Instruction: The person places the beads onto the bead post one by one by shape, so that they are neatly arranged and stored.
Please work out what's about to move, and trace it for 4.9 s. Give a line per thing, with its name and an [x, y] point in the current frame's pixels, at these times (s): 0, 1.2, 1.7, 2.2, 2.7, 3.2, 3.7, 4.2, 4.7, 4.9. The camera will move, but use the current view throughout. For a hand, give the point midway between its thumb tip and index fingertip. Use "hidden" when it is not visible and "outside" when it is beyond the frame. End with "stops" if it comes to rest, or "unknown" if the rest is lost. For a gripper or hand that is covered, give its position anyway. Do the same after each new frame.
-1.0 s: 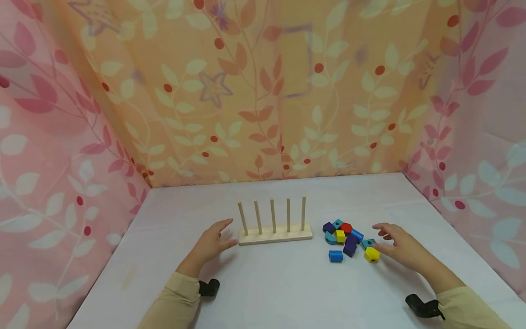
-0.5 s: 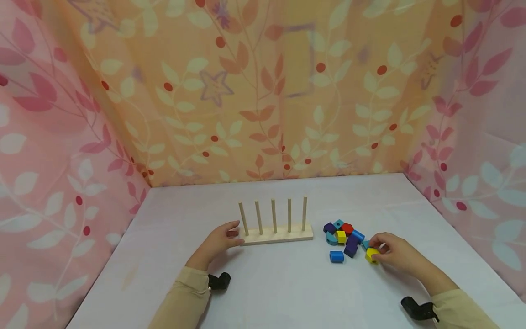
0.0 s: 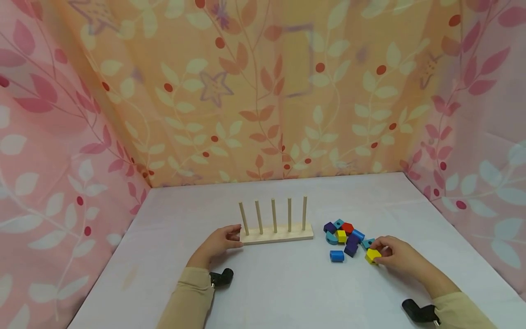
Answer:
yellow hexagonal bead: [373, 256] [374, 264] [373, 249] [346, 200] [298, 184] [255, 195] [243, 198] [241, 203] [244, 212] [245, 221]
right hand: [372, 258] [371, 269] [371, 253] [344, 204] [296, 186] [253, 196] [240, 200] [238, 204] [245, 207] [246, 218]

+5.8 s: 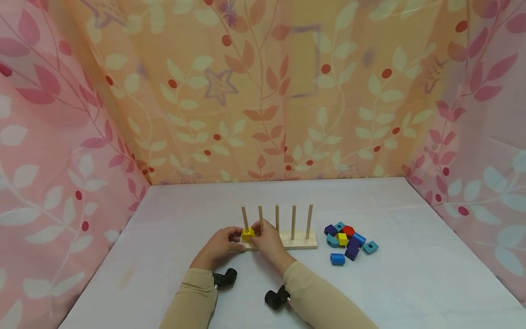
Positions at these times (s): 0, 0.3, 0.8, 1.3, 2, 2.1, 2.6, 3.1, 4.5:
right hand: [250, 236] [251, 237] [250, 230] [261, 227] [329, 222] [342, 220] [361, 230] [345, 235] [340, 240]

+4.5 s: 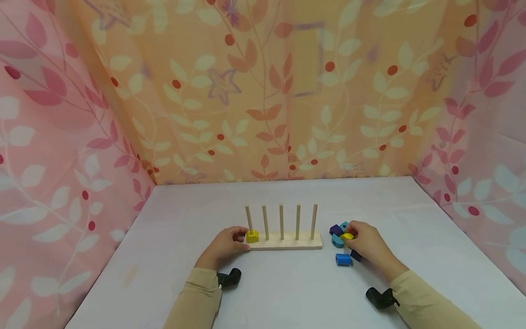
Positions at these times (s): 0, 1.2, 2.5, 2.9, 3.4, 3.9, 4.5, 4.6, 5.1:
yellow hexagonal bead: [348, 239] [348, 224] [285, 197] [256, 199] [244, 200] [245, 204] [247, 209] [247, 209] [249, 221]
right hand: [346, 240] [351, 222] [288, 196] [257, 198] [245, 198] [245, 202] [249, 209] [248, 210] [250, 222]

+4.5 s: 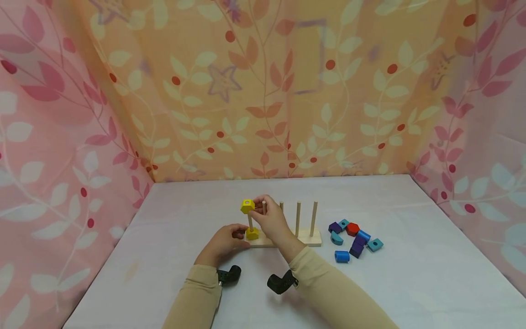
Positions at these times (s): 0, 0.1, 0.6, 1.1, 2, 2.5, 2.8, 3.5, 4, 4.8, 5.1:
yellow hexagonal bead: [247, 207] [247, 207] [249, 218] [251, 227] stops
red hexagonal bead: [353, 228] [353, 228] [353, 228] [353, 228] [353, 228] [353, 228] [353, 228] [353, 228] [352, 229] [349, 226] [346, 207]
right hand: [249, 207] [249, 208] [251, 219] [253, 228] [261, 224] [298, 225] [325, 224] [352, 219] [355, 231] [349, 226] [345, 207]

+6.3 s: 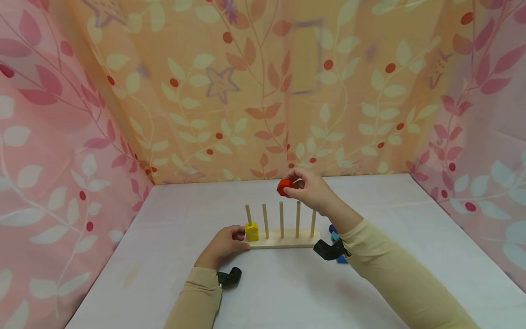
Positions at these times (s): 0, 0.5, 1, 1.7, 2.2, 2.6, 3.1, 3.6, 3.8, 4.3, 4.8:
red hexagonal bead: [284, 187] [260, 194] [249, 199] [246, 204] [248, 215] [250, 220] stops
right hand: [283, 187] [255, 194] [247, 199] [244, 200] [250, 208] [249, 220] [251, 219] [261, 220] [268, 221] [308, 224] [353, 218]

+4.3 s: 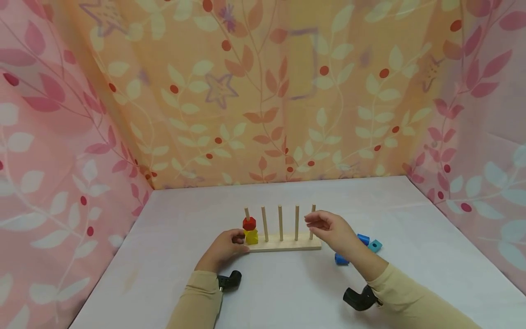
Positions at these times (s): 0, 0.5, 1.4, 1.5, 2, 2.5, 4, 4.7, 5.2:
teal half-round bead: [375, 246] [375, 246] [375, 246] [375, 246] [375, 246] [377, 240] [272, 197] [263, 199] [263, 203]
right hand: [307, 225] [351, 219] [376, 242] [375, 243] [376, 250] [377, 244] [272, 198] [261, 201] [263, 204]

